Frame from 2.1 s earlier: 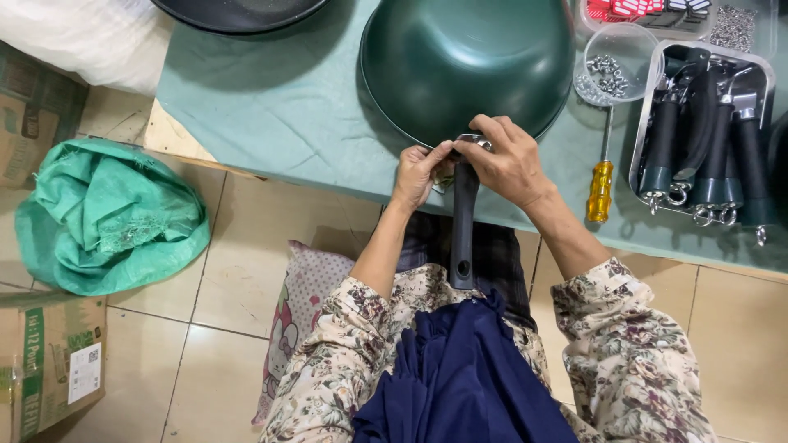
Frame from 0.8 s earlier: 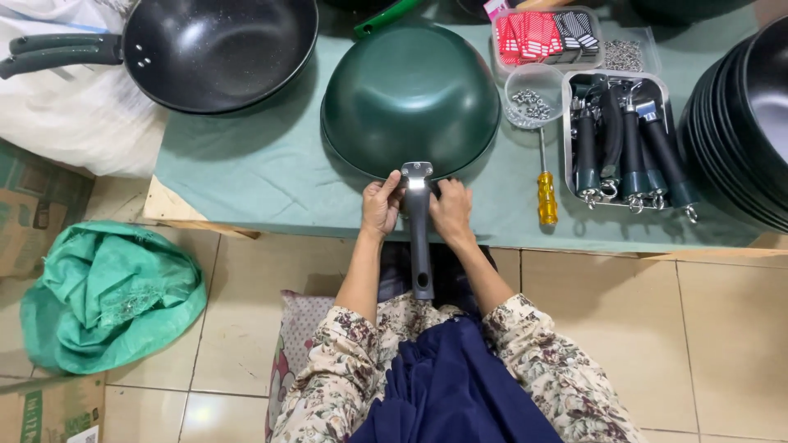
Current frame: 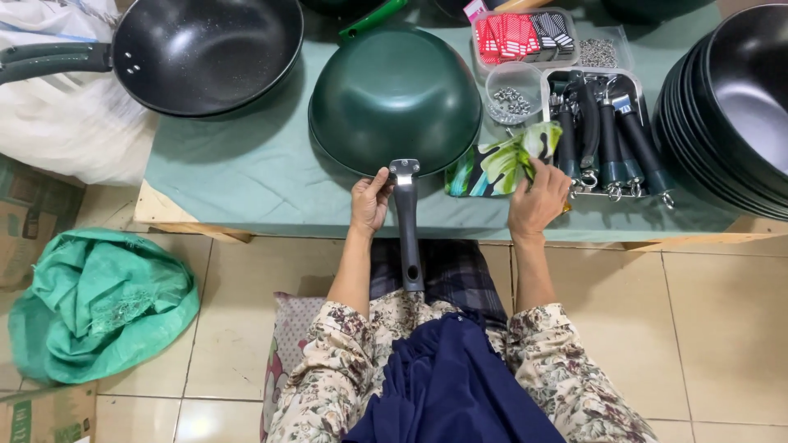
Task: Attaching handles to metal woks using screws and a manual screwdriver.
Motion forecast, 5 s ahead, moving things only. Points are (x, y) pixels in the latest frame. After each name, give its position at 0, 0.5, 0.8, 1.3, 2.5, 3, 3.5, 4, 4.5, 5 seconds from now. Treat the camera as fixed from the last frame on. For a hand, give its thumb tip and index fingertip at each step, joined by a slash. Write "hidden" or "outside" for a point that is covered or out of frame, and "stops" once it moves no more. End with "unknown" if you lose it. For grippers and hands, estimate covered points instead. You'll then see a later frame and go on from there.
dark green wok with handle: (395, 102) (396, 104) (396, 102) (396, 117) (406, 150) (385, 91) (393, 107) (401, 128) stops
green leaf-patterned cloth: (502, 164) (472, 167) (504, 162) (507, 165) (507, 165) (507, 165) (507, 165) (507, 165) (514, 156) (532, 158)
yellow-handled screwdriver: (565, 207) (565, 207) (565, 207) (565, 207) (565, 207) (565, 207) (565, 207) (565, 207) (556, 202) (548, 197)
left hand: (386, 169)/(386, 176) (384, 170)/(384, 177) (384, 171)/(385, 178) (384, 185)/(382, 198) (318, 216)/(296, 181) (301, 161)/(305, 170) (316, 158)/(316, 167) (321, 161)/(318, 169) (342, 216)/(357, 221) (525, 199)/(541, 180)
right hand: (525, 178)/(530, 160) (481, 180)/(473, 177) (507, 171)/(503, 175) (481, 146)/(476, 112) (502, 94)/(480, 86) (477, 64)/(486, 57) (490, 125)/(503, 95) (494, 137)/(502, 109) (533, 182)/(526, 171) (540, 208)/(548, 195)

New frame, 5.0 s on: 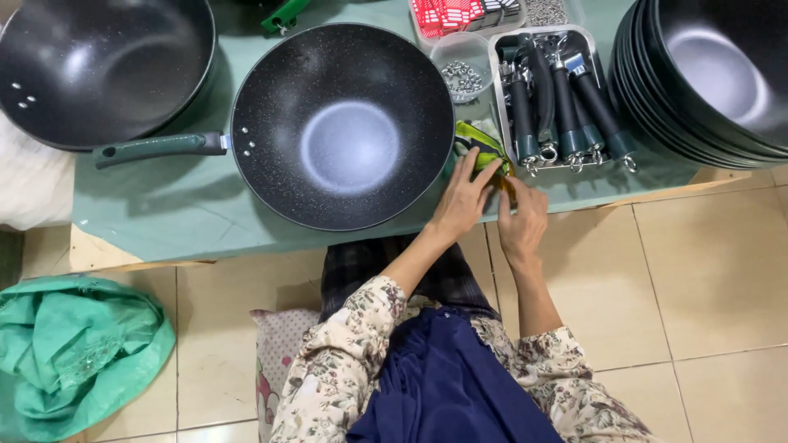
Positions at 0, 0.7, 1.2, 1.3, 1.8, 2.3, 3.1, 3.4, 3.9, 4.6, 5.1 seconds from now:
green leaf-patterned cloth: (483, 148) (476, 141) (453, 133) stops
yellow-handled screwdriver: (506, 187) (559, 257) (423, 141) (382, 127) (309, 113) (305, 119) (302, 117) (300, 117) (297, 114) stops
left hand: (487, 184)/(499, 162) (471, 184)/(489, 155) (235, 204)/(234, 210) (226, 189)/(221, 188) (246, 143)/(244, 141) (238, 137)/(235, 143) (239, 138)/(240, 144) (243, 140)/(241, 147) (244, 140)/(242, 147) (239, 137)/(237, 143) (233, 134)/(234, 143)
right hand: (504, 190)/(510, 176) (596, 291)/(584, 273) (466, 159)/(456, 150) (421, 141)/(415, 127) (340, 108)/(337, 98) (336, 111)/(331, 102) (333, 108)/(328, 100) (342, 112)/(329, 98) (341, 93)/(340, 92) (344, 95)/(341, 85) (343, 92)/(340, 79)

